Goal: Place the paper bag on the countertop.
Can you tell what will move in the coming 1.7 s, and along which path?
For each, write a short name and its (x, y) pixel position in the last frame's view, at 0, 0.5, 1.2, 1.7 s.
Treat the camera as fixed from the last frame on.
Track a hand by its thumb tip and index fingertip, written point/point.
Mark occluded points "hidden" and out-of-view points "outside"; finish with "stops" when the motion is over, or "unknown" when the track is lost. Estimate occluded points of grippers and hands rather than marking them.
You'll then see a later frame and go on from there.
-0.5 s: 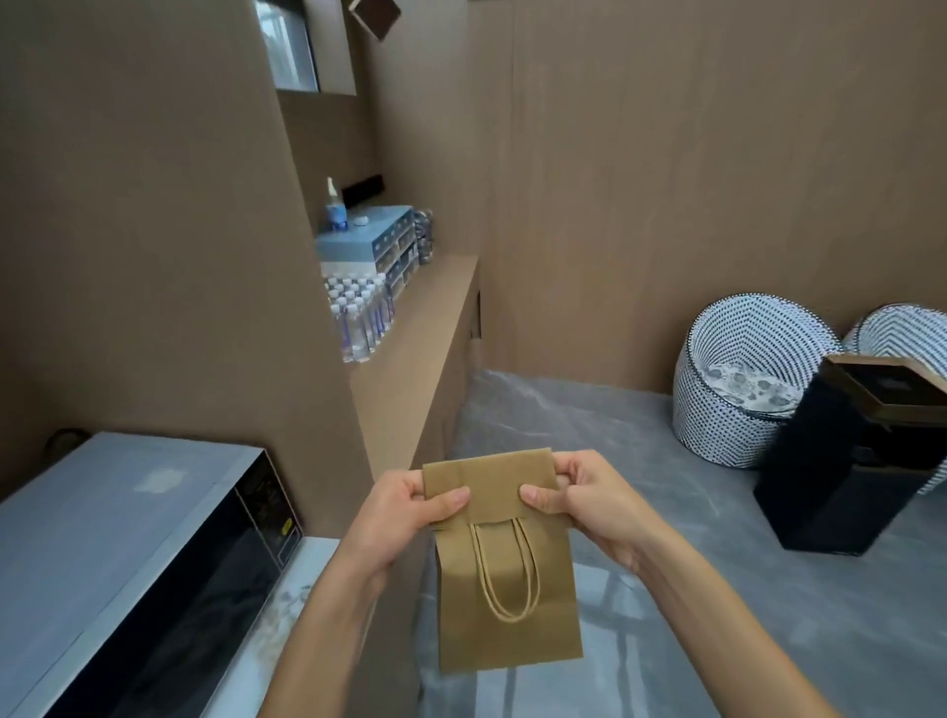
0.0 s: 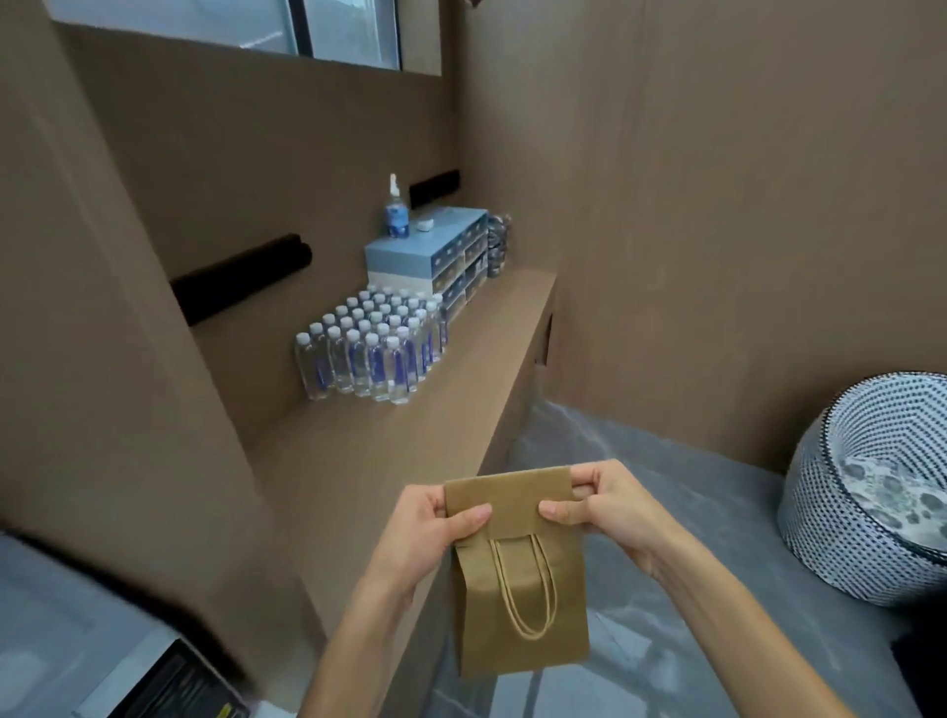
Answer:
brown paper bag: (518, 571) (408, 449) (342, 476) (353, 498)
left hand: (489, 514)/(496, 507) (384, 429)/(384, 432) (336, 497)/(330, 492) (346, 518)/(336, 510)
right hand: (540, 509)/(527, 486) (411, 411)/(402, 408) (352, 459)/(354, 448) (355, 481)/(358, 470)

